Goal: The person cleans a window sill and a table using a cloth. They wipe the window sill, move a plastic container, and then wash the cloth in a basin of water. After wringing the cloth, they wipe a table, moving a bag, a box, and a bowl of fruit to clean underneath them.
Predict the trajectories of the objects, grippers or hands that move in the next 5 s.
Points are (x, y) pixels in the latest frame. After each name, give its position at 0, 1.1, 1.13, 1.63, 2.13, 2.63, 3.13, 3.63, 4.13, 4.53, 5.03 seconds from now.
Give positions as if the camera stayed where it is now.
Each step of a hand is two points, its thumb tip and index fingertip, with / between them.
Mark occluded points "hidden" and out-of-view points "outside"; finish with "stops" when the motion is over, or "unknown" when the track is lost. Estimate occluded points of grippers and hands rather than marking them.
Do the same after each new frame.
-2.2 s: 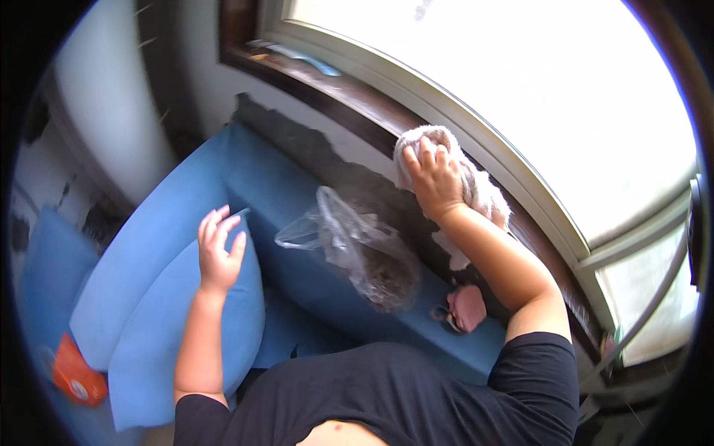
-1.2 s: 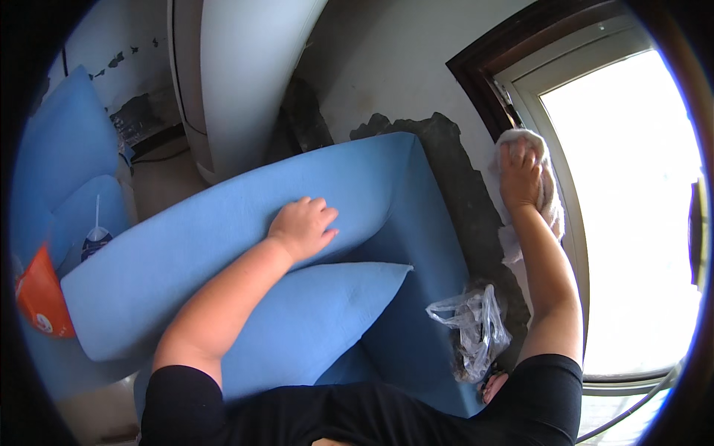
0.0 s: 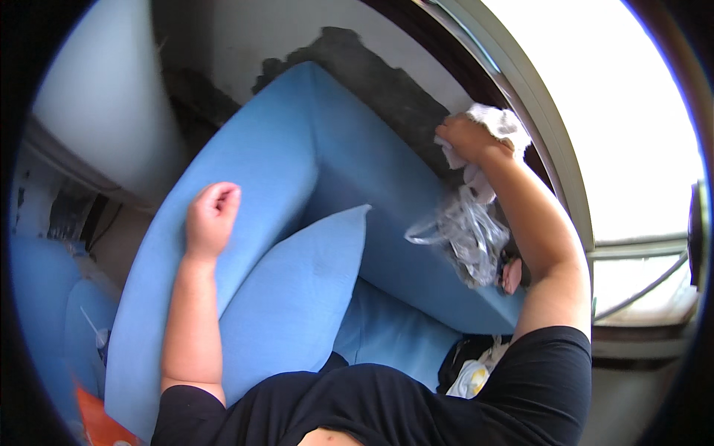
pale pink cleaning cloth: (489, 136) (423, 443) (422, 445) outside outside outside (460, 444) (458, 441) (448, 437) (455, 439) (465, 436)
small pink and white cake-shaped box: hidden (457, 414) (457, 414) (457, 414) (457, 414) (457, 414) (457, 414) (457, 414) (444, 408) (454, 414) (478, 416)
left hand: (234, 191)/(233, 190) (378, 332)/(380, 317) (388, 353)/(392, 339) outside outside outside outside/(456, 441) (460, 443)/(459, 436) outside/(448, 441) outside/(456, 445) (465, 444)/(463, 440)
right hand: (453, 139)/(446, 135) (438, 443)/(436, 438) (436, 444)/(433, 440) outside outside outside outside/(467, 444) (445, 439)/(442, 437) (442, 409)/(439, 410) (454, 409)/(449, 409) (480, 415)/(475, 416)

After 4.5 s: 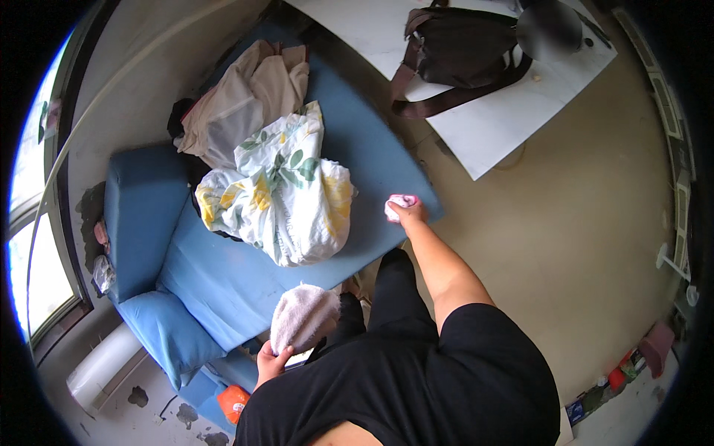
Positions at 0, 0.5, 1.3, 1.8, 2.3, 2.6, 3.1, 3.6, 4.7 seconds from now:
pale pink cleaning cloth: (303, 317) (307, 304) (305, 284) (363, 278) (308, 348) (287, 338) (181, 199) (137, 178) (73, 227)
small pink and white cake-shaped box: (400, 207) (478, 149) (481, 145) (481, 145) (481, 145) (481, 145) hidden hidden hidden
left hand: (291, 348)/(285, 337) (300, 332)/(294, 320) (303, 297)/(299, 287) (329, 312)/(328, 294) (287, 362)/(293, 328) (279, 356)/(273, 324) (167, 236)/(168, 227) (120, 207)/(119, 218) (63, 242)/(60, 233)
right hand: (389, 200)/(403, 200) (476, 141)/(494, 146) (481, 192)/(479, 193) (501, 146)/(498, 146) (436, 138)/(433, 135) (332, 68)/(331, 68) unknown

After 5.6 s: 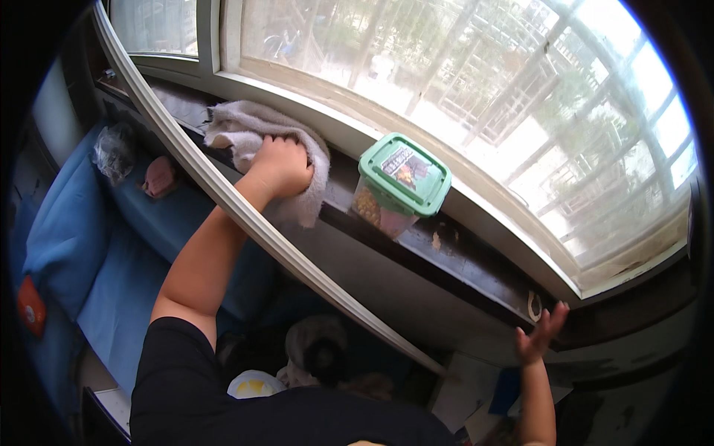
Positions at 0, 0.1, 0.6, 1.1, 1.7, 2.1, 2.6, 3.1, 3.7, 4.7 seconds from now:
pale pink cleaning cloth: (279, 143) (268, 147) (264, 146) (229, 177) (299, 178) (447, 236) (521, 260) (591, 261) (617, 234) (625, 206)
clear plastic container with green lid: (398, 186) (398, 186) (412, 199) (526, 291) (542, 349) (524, 380) (516, 386) (520, 381) (504, 394) (506, 383)
left hand: (304, 165)/(289, 153) (298, 166)/(283, 157) (297, 161)/(284, 156) (198, 195)/(209, 179) (323, 162)/(294, 149) (455, 288)/(452, 247) (532, 311)/(530, 279) (612, 258)/(614, 229) (635, 241)/(631, 207) (654, 214)/(666, 203)
right hand: (516, 326)/(545, 306) (467, 296)/(505, 262) (429, 228)/(454, 193) (536, 313)/(552, 294) (548, 374)/(559, 355) (524, 403)/(535, 390) (516, 407)/(525, 397) (521, 400)/(528, 391) (504, 410)/(511, 403) (502, 403)/(513, 397)

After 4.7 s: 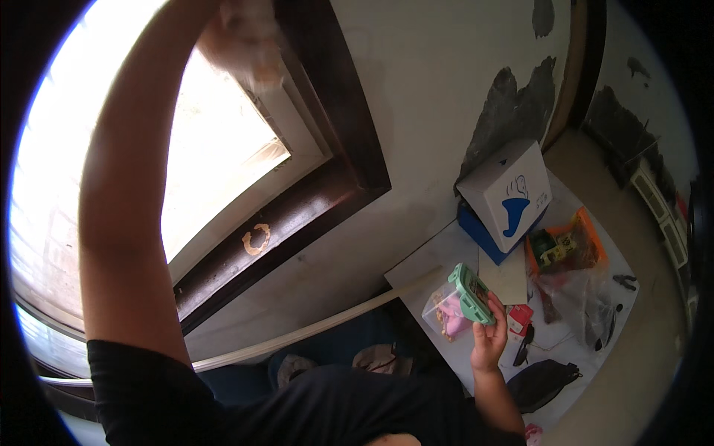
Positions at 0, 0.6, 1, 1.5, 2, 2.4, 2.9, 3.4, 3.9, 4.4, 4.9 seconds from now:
pale pink cleaning cloth: (243, 42) (364, 201) (298, 300) (170, 367) (128, 372) (136, 371) (149, 365) (212, 335) (396, 253) (476, 120) (448, 20)
clear plastic container with green lid: (460, 304) (482, 300) (475, 288) (423, 256) (426, 269) (430, 280) (423, 289) (420, 285) (534, 344) (538, 345) (520, 350)
left hand: outside (395, 229)/(403, 215) (321, 323)/(316, 304) (148, 382)/(155, 363) (93, 370)/(101, 369) (114, 363)/(112, 362) (135, 357)/(131, 351) (222, 331)/(215, 328) (450, 224)/(443, 211) (484, 68)/(471, 43) unknown
right hand: (480, 325)/(493, 302) (502, 318)/(515, 294) (507, 304)/(515, 273) (448, 270)/(476, 238) (446, 301)/(479, 238) (429, 294)/(478, 256) (426, 296)/(469, 266) (431, 321)/(472, 278) (534, 376)/(573, 336) (540, 368)/(572, 341) (526, 369)/(556, 340)

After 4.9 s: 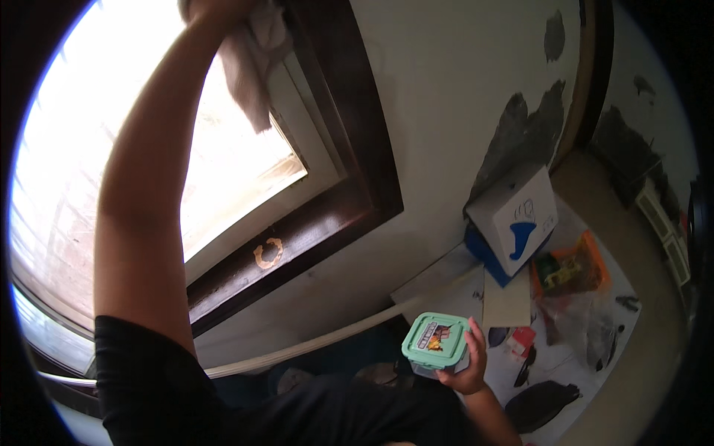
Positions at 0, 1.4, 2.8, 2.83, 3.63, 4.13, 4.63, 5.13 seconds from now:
pale pink cleaning cloth: (251, 56) (191, 296) (232, 284) (233, 284) (219, 286) (230, 387) (159, 405) (131, 426)
clear plastic container with green lid: (436, 346) (329, 205) (268, 199) stops
long white plastic rod: (257, 360) (257, 360) (302, 366) (299, 369) (174, 392) (174, 379) (120, 372) (89, 389)
left hand: outside (185, 288)/(185, 285) (244, 292)/(226, 272) (245, 294)/(226, 273) (258, 279)/(231, 272) (197, 382)/(201, 374) (123, 393)/(125, 385) (100, 410)/(93, 399)
right hand: (442, 367)/(472, 332) (329, 233)/(356, 177) (452, 278)/(451, 285) (451, 280)/(451, 286) (412, 294)/(407, 301) (383, 317)/(377, 321) (379, 330)/(372, 332) (324, 379)/(311, 383)

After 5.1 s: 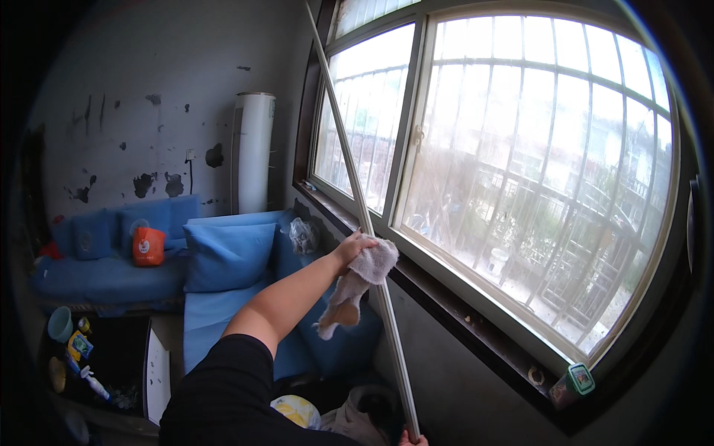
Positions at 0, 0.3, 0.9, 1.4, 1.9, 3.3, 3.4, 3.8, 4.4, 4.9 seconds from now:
pale pink cleaning cloth: (363, 273) (355, 257) (336, 258) (318, 329) (277, 401) (392, 439) outside outside outside outside
long white plastic rod: (364, 217) (359, 207) (344, 215) (361, 295) (373, 303) (403, 339) stops
left hand: (375, 241)/(377, 232) (362, 227)/(365, 219) (346, 230)/(348, 223) (310, 304)/(324, 307) (273, 381)/(279, 379) (397, 423)/(406, 432) (394, 432)/(403, 438) (360, 439)/(365, 443) outside outside
right hand: (418, 435)/(412, 426) (396, 421)/(390, 414) (391, 413)/(376, 405) (404, 383)/(389, 379) (411, 386)/(400, 385) outside outside unknown

